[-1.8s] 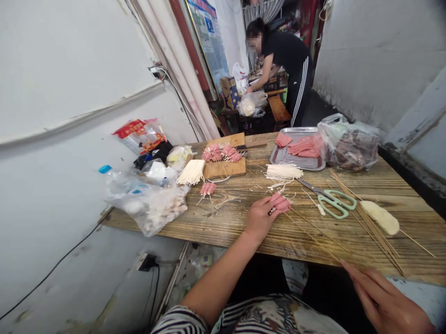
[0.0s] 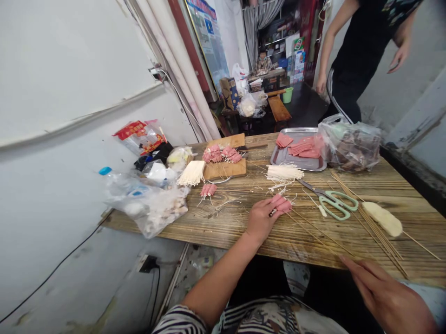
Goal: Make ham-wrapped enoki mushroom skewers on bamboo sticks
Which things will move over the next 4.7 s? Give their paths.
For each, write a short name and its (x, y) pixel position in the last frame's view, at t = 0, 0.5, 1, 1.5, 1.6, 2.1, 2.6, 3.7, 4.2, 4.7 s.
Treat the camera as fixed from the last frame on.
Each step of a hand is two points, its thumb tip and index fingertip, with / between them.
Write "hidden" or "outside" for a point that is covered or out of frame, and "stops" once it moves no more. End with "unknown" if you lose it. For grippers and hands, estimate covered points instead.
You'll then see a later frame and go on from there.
ham-wrapped enoki rolls on bamboo sticks: (282, 204) (282, 204) (282, 204) (282, 204) (282, 203) (282, 204) (282, 203) (281, 204) (278, 204) (246, 175)
left hand: (284, 212)/(284, 200) (284, 211)/(284, 200) (283, 211)/(284, 200) (283, 210)/(284, 202) (283, 210)/(284, 202) (283, 209)/(286, 200) (283, 210)/(286, 198) (239, 205)/(239, 200) (234, 210)/(236, 204) (233, 210)/(237, 203)
right hand: (353, 279)/(339, 256) (345, 271)/(333, 252) (342, 264)/(328, 249) (334, 257)/(321, 244) (334, 257)/(321, 243) (333, 257)/(318, 243) unknown

